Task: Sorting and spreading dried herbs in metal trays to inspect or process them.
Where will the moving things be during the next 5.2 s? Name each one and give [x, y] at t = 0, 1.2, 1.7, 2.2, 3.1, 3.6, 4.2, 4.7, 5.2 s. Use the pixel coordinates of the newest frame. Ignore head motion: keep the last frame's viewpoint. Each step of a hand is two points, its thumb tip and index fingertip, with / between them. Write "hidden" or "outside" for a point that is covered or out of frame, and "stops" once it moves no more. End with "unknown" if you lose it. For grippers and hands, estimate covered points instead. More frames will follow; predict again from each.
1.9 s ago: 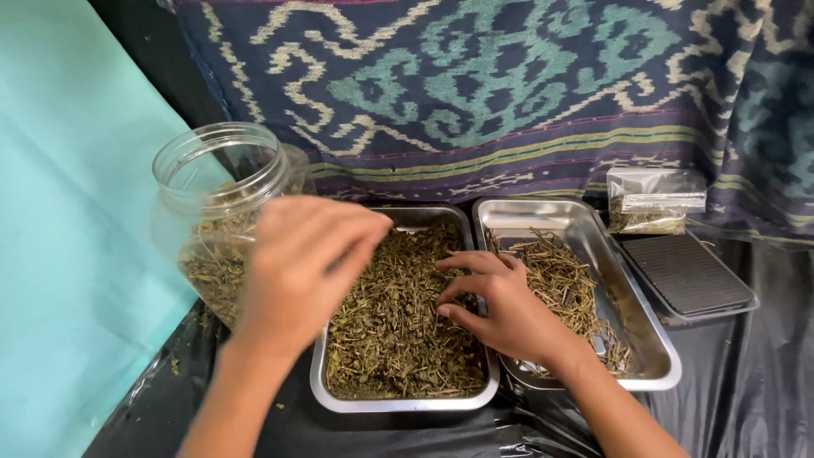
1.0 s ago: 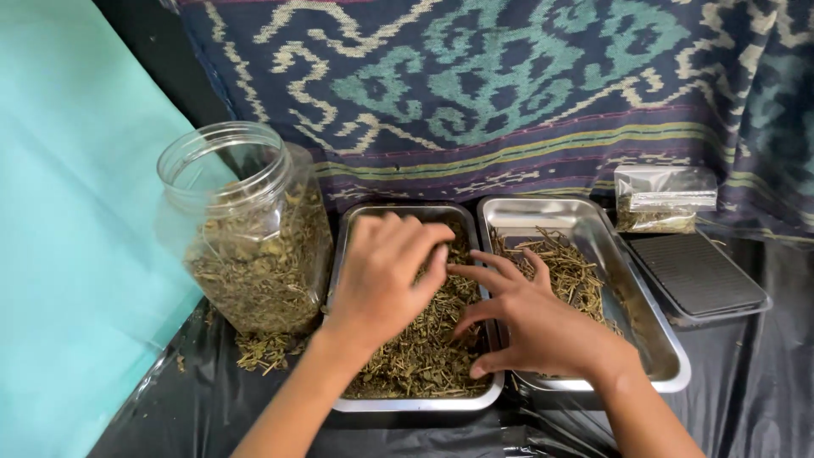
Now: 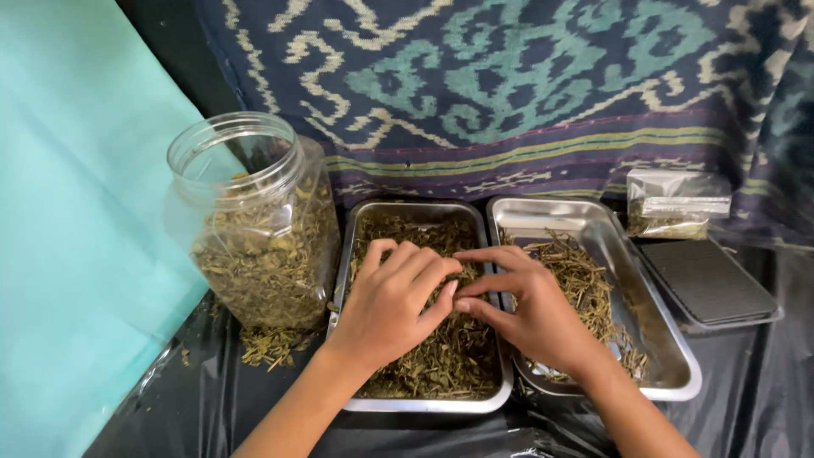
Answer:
left hand: [458, 278]/[458, 268] [462, 301]/[466, 287] [470, 300]/[474, 294] [344, 199]/[338, 197] [435, 265]/[446, 251] [437, 268]/[443, 254] [439, 269]/[444, 260] [436, 270]/[443, 262] [419, 257]/[416, 255]
right hand: [458, 298]/[456, 299] [466, 322]/[463, 316] [476, 306]/[460, 297] [483, 294]/[463, 290] [457, 330]/[453, 322] [460, 344]/[437, 329] [456, 352]/[449, 340] [459, 327]/[467, 322] [513, 286]/[510, 271]

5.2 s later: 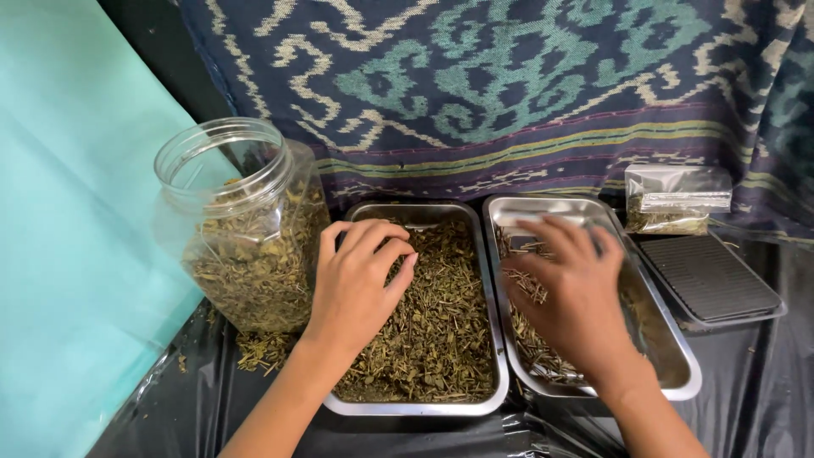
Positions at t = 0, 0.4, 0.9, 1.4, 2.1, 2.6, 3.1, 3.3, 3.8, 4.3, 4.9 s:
left hand: [411, 258]/[408, 256] [410, 258]/[406, 256] [431, 274]/[436, 269] [455, 303]/[464, 290] [440, 286]/[448, 280] [232, 127]/[226, 122] [424, 339]/[433, 256] [432, 395]/[443, 276] [411, 327]/[444, 274] [429, 297]/[445, 257] [412, 303]/[440, 292]
right hand: [507, 287]/[503, 271] [463, 392]/[431, 381] [457, 316]/[451, 303] [469, 312]/[463, 295] [463, 310]/[455, 279] [459, 329]/[448, 317] [467, 320]/[459, 312] [470, 318]/[464, 307] stops

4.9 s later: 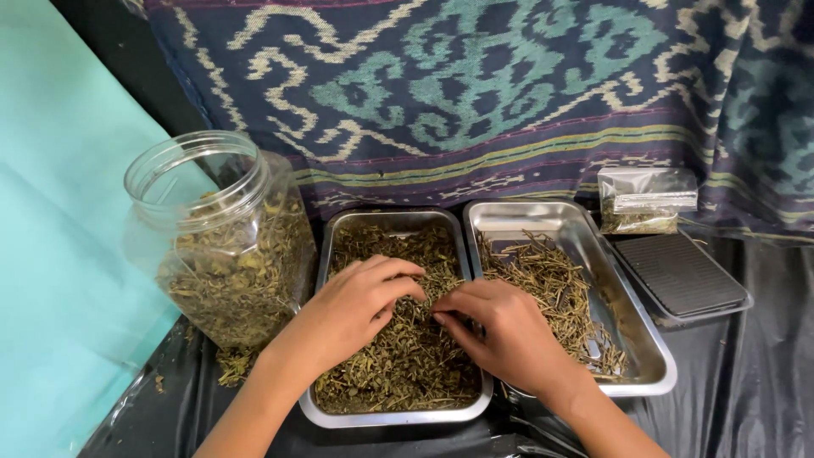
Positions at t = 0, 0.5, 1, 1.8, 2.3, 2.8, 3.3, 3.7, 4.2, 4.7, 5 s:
left hand: [389, 309]/[417, 297] [420, 291]/[377, 309] [398, 279]/[380, 283] [411, 319]/[419, 305] [408, 307]/[400, 309] [418, 301]/[416, 293] [408, 290]/[407, 284] [403, 285]/[402, 288] [403, 285]/[398, 282] [405, 291]/[403, 285] [407, 292]/[406, 284]
right hand: [446, 321]/[439, 310] [449, 301]/[443, 291] [440, 311]/[438, 302] [511, 249]/[506, 244] [477, 270]/[470, 266] [437, 315]/[437, 295] [482, 273]/[490, 275] [470, 282]/[477, 287] [443, 323]/[444, 313] [441, 324]/[441, 317] [451, 305]/[447, 296]

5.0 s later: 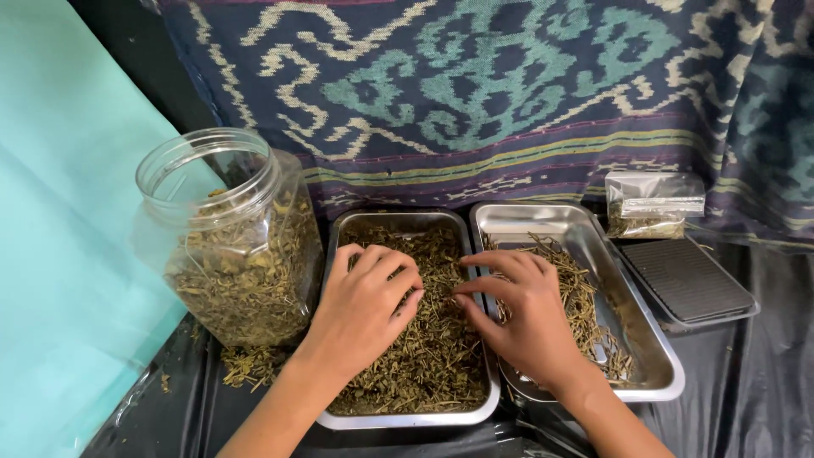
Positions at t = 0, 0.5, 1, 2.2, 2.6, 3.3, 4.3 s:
left hand: [417, 292]/[416, 284] [410, 275]/[410, 278] [409, 281]/[407, 277] [390, 258]/[393, 241] [397, 262]/[401, 248] [411, 266]/[413, 260] [423, 273]/[421, 266]
right hand: [461, 305]/[457, 295] [497, 285]/[495, 282] [453, 317]/[451, 308] [378, 392]/[346, 371] [391, 336]/[390, 332] [446, 292]/[446, 283] [430, 315]/[427, 303]

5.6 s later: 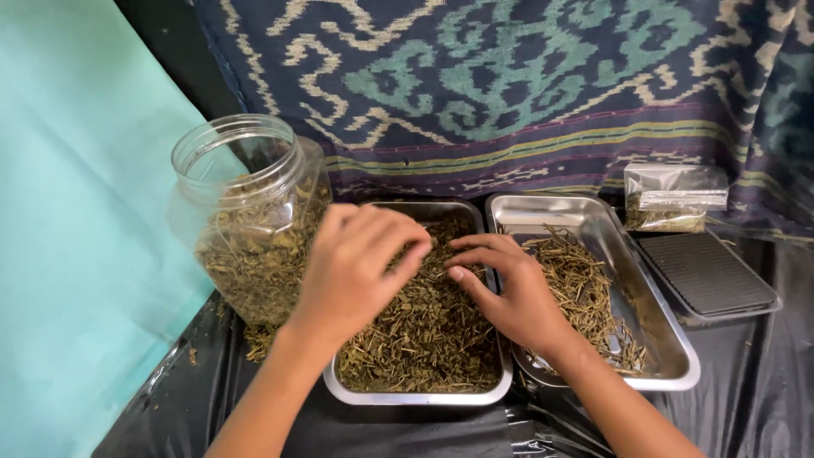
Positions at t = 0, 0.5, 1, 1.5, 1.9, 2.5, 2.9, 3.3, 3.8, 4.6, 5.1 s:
small dried herb leaf: hidden hidden hidden hidden hidden hidden hidden [443, 265] [450, 271] [261, 112] hidden
left hand: [423, 243]/[425, 236] [241, 154]/[254, 139] [410, 239]/[399, 225] [415, 225]/[398, 248] [418, 244]/[418, 265] [424, 265]/[424, 249] [425, 258]/[426, 254] [425, 263]/[423, 267] [438, 271]/[441, 261] [248, 126]/[241, 117] [413, 236]/[420, 231]
right hand: [453, 270]/[447, 266] [451, 283]/[446, 273] [456, 274]/[445, 273] [454, 276]/[445, 274] [455, 277]/[447, 275] [439, 325]/[439, 303] [448, 287]/[445, 282] [460, 276]/[448, 269] [462, 276]/[452, 271] [445, 298]/[436, 275] [446, 304]/[431, 284]

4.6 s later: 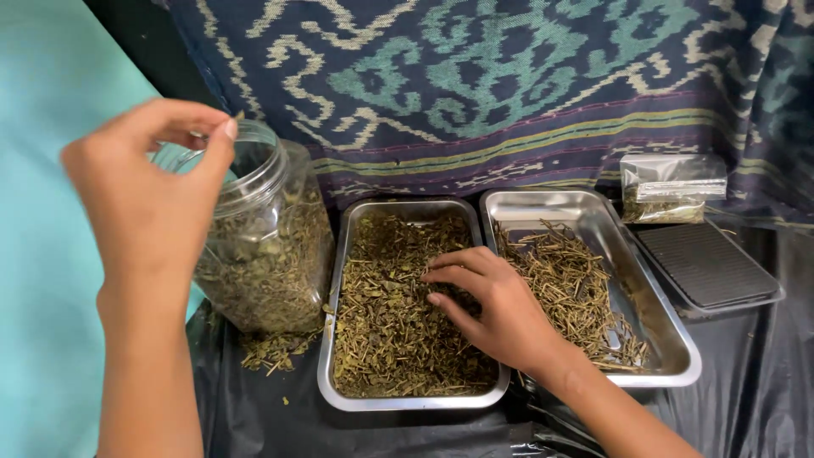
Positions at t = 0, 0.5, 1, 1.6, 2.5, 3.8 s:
left hand: [225, 133]/[217, 124] [401, 240]/[407, 235] [438, 287]/[431, 276] [426, 268]/[423, 250] [410, 254]/[413, 250] [425, 276]/[430, 270]
right hand: [437, 302]/[428, 278] [439, 307]/[423, 288] [443, 289]/[441, 281] [478, 272]/[476, 264] [437, 294]/[440, 280] [444, 280]/[441, 276]

